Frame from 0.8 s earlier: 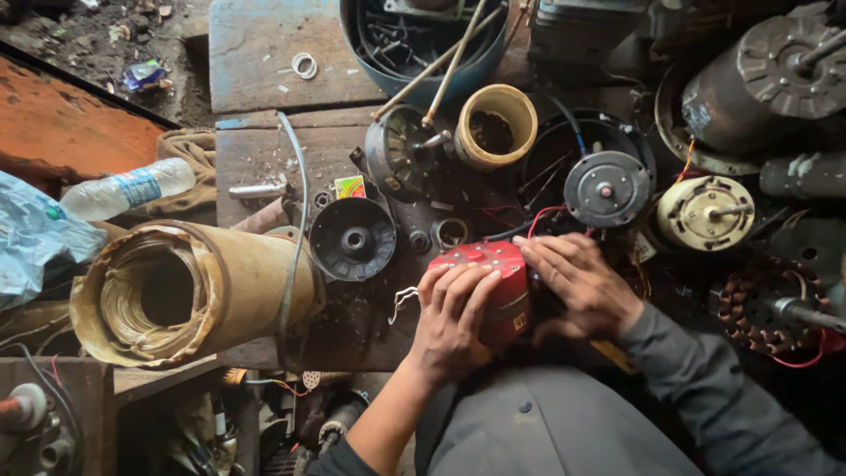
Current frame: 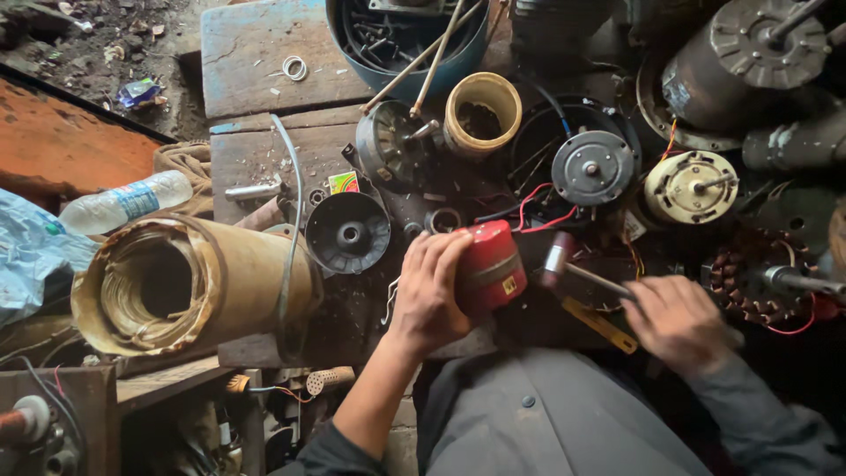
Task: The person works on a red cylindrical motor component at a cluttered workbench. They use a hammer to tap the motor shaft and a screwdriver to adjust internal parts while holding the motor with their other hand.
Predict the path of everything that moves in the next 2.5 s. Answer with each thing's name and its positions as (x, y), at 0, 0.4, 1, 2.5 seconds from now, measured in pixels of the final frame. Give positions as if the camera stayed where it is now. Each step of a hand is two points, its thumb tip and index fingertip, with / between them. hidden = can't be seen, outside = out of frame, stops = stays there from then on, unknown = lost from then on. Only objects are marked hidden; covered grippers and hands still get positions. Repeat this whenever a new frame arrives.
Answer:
red cylindrical motor: (486, 267) (489, 270) (494, 303) (469, 304)
small hammer with red-tipped head: (616, 288) (648, 413) (608, 370) (649, 296)
left hand: (465, 290)/(465, 234) (510, 306)/(450, 238) (509, 345)/(444, 265) (431, 289)/(443, 255)
right hand: (628, 301)/(632, 280) (635, 399)/(638, 376) (621, 391)/(626, 369) (589, 305)/(591, 294)

